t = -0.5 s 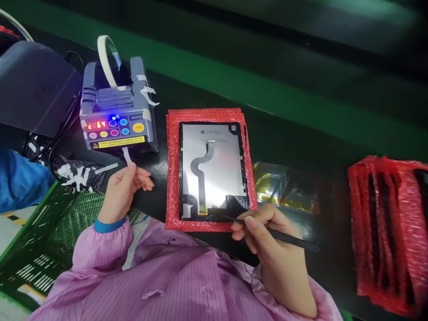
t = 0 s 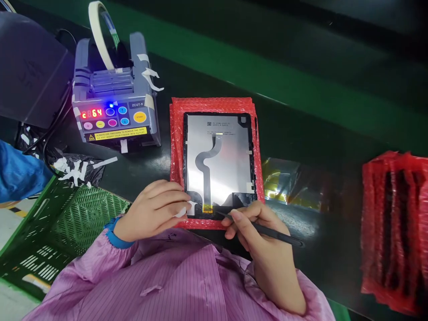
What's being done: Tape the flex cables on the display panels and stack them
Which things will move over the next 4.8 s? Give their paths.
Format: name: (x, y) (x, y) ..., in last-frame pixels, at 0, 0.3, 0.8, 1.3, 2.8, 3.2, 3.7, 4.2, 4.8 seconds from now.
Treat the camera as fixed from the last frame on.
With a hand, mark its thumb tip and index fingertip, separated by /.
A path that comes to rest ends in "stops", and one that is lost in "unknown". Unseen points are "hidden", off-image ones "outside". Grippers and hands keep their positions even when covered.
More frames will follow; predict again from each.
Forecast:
black tweezers: (264, 230) (264, 229) (261, 228) hidden (323, 204) outside outside outside (400, 211)
white tape strip: (182, 212) (179, 227) (165, 240) (226, 267) hidden hidden hidden hidden hidden
display panel with flex cable: hidden hidden hidden hidden outside outside outside outside (279, 159)
red bubble wrap bag: hidden hidden hidden hidden outside outside outside (350, 251) (208, 171)
left hand: (185, 215)/(191, 208) (191, 220)/(204, 213) (194, 218)/(206, 220) (210, 273)/(237, 278) (257, 261)/(265, 253) (349, 296)/(370, 316) outside outside/(362, 307) (180, 163)/(164, 146)

